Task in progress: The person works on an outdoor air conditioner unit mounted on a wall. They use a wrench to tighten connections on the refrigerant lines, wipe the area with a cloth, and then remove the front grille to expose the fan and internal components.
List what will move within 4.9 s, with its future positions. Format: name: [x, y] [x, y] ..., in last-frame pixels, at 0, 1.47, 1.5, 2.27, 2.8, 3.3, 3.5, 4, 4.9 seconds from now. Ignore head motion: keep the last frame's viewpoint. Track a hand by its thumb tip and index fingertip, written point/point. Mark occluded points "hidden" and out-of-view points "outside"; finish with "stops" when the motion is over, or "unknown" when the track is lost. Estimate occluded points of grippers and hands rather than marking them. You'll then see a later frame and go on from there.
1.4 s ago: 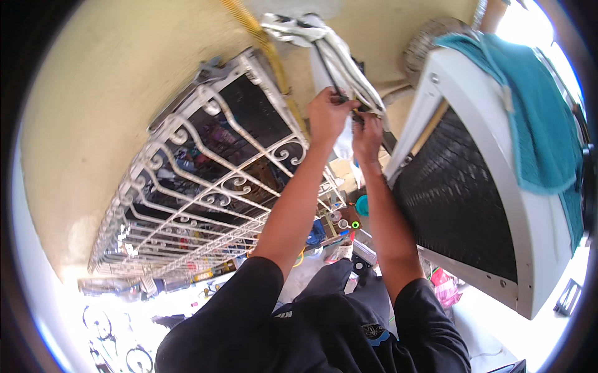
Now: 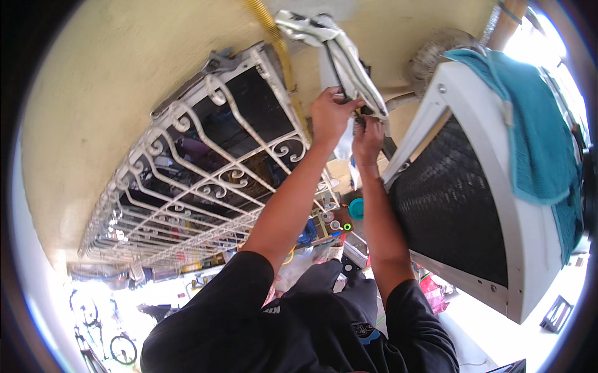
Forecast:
left hand: [361, 103]/[345, 90] [374, 103]/[368, 91] [374, 103]/[368, 91] [361, 103]/[360, 98] [357, 107]/[364, 99] [358, 106]/[352, 101] [348, 104]/[356, 99] [351, 101]/[349, 96] [343, 93]/[338, 93]
right hand: [359, 122]/[362, 117] [380, 113]/[385, 108] [381, 113]/[386, 108] [341, 218]/[355, 191] outside unknown

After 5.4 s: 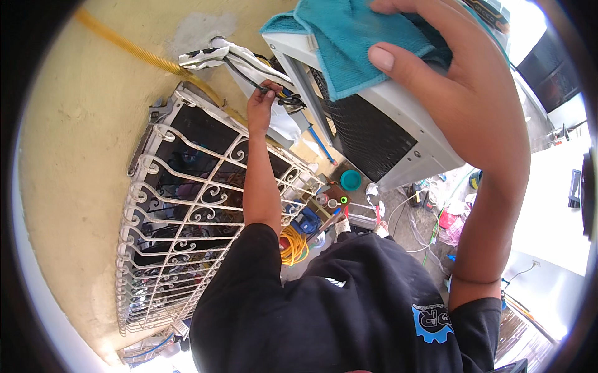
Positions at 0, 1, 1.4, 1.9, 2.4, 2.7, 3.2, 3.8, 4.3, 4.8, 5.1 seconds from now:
left hand: [272, 91]/[271, 82] [273, 93]/[279, 88] [274, 89]/[277, 88] [268, 92]/[273, 86] [275, 90]/[277, 87] [274, 90]/[275, 88] [268, 93]/[272, 90] [264, 88]/[260, 89] [267, 97]/[264, 95] [276, 93]/[281, 90] [276, 88]/[280, 88]
right hand: [379, 53]/[397, 5] [405, 49]/[407, 17] [428, 47]/[420, 22] [424, 43]/[420, 24] [412, 38]/[407, 28] [416, 30]/[408, 25] [397, 26]/[406, 30] [410, 46]/[409, 54] [405, 39]/[416, 46] [420, 34]/[421, 32] [430, 36]/[427, 36]

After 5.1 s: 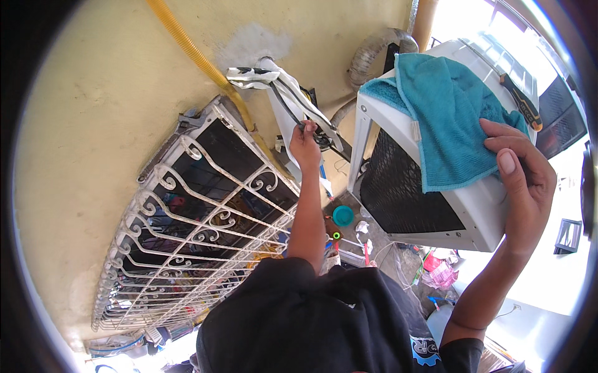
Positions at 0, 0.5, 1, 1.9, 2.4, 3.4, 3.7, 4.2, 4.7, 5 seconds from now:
teal cloth: [447, 119] [447, 119] [447, 119] [550, 249] [338, 270] [539, 141] [469, 123] [468, 124] [480, 124] [474, 125]
left hand: [308, 124]/[312, 124] [308, 126]/[312, 124] [307, 120]/[311, 124] [374, 272]/[382, 192] [369, 253]/[375, 218] [299, 142]/[294, 133] [305, 125]/[307, 117] [305, 125]/[305, 116] [313, 122]/[305, 109] [269, 150]/[250, 126]
right hand: [500, 151]/[492, 144] [500, 150]/[494, 145] [499, 150]/[492, 142] [533, 251]/[539, 223] [347, 282]/[342, 250] [563, 119]/[569, 97] [482, 131]/[490, 95] [486, 128]/[492, 91] [498, 128]/[505, 96] [497, 127]/[505, 87]

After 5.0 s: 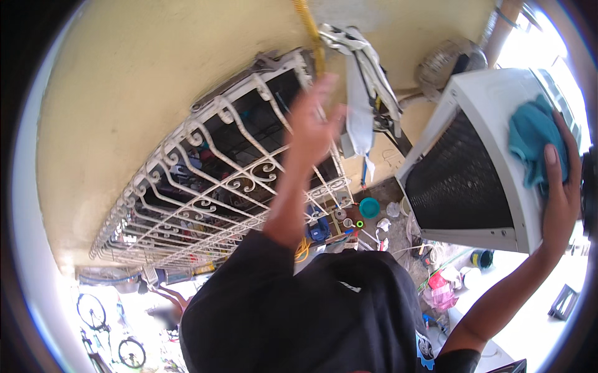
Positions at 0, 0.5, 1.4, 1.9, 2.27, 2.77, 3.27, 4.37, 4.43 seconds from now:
silver adjustable wrench: [248, 73] [248, 73] [248, 63] [337, 184] [325, 205] [288, 221] [294, 230] [287, 246] [287, 246]
dark adjustable wrench: [217, 91] [217, 91] [214, 87] [355, 204] [352, 207] [373, 163] [349, 145] [334, 129] [334, 129]
left hand: [340, 111]/[328, 84] [232, 84]/[235, 68] [234, 70]/[235, 60] [355, 190]/[355, 184] [338, 197]/[335, 191] [295, 207]/[294, 209] [303, 219]/[304, 221] [294, 235]/[296, 237] [294, 234]/[297, 237]

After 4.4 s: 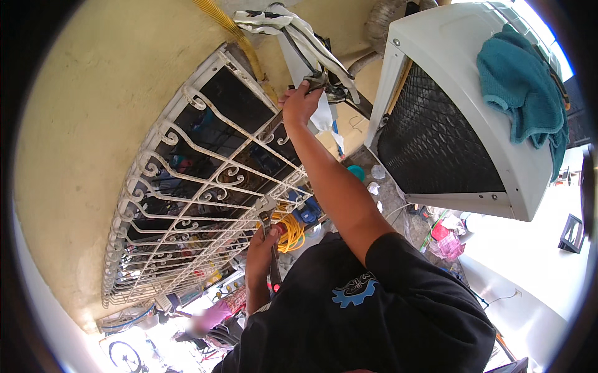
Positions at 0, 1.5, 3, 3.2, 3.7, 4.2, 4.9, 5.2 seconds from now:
silver adjustable wrench: [271, 242] [272, 242] [273, 250] [279, 235] [272, 183] [283, 115] [284, 122] [286, 120]
dark adjustable wrench: [285, 112] [289, 113] [330, 118] [327, 116] [316, 117] stops
left hand: [275, 229]/[279, 231] [274, 227]/[282, 230] [278, 233]/[283, 237] [283, 222]/[289, 226] [274, 169]/[284, 164] [303, 100]/[297, 114] [297, 88]/[299, 99] [302, 85]/[305, 95]
right hand: [304, 81]/[307, 81] [303, 84]/[304, 86] [315, 84]/[316, 93] [315, 81]/[315, 90] [315, 86]/[314, 89] stops

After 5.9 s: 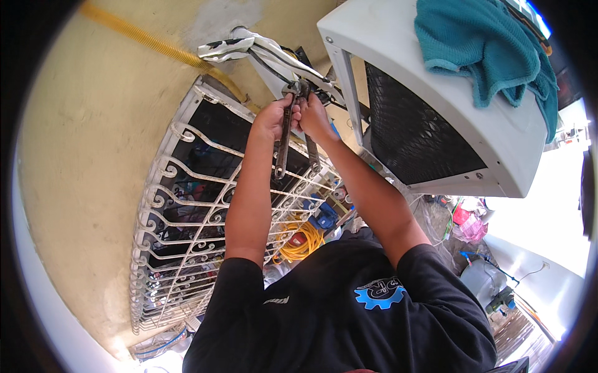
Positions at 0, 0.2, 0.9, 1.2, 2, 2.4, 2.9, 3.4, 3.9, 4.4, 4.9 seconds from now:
dark adjustable wrench: [308, 128] [308, 128] [288, 126] [293, 131] [308, 130] [316, 128] [314, 97] [297, 138] [283, 120] [293, 113] [290, 107]
left hand: [289, 91]/[297, 104] [286, 91]/[295, 104] [282, 89]/[288, 97] [283, 91]/[288, 100] [287, 92]/[293, 106] [301, 91]/[285, 88] [298, 94]/[284, 84] [288, 90]/[288, 84] [287, 94]/[282, 86] [287, 96]/[288, 99] [287, 102]/[286, 106]
right hand: [300, 97]/[297, 103] [299, 98]/[297, 103] [286, 109]/[294, 105] [288, 106]/[293, 107] [297, 99]/[297, 105] [296, 110]/[309, 102] [307, 115]/[313, 121] [294, 109]/[300, 109] [277, 110]/[287, 106] [294, 103]/[288, 109] [279, 108]/[289, 109]

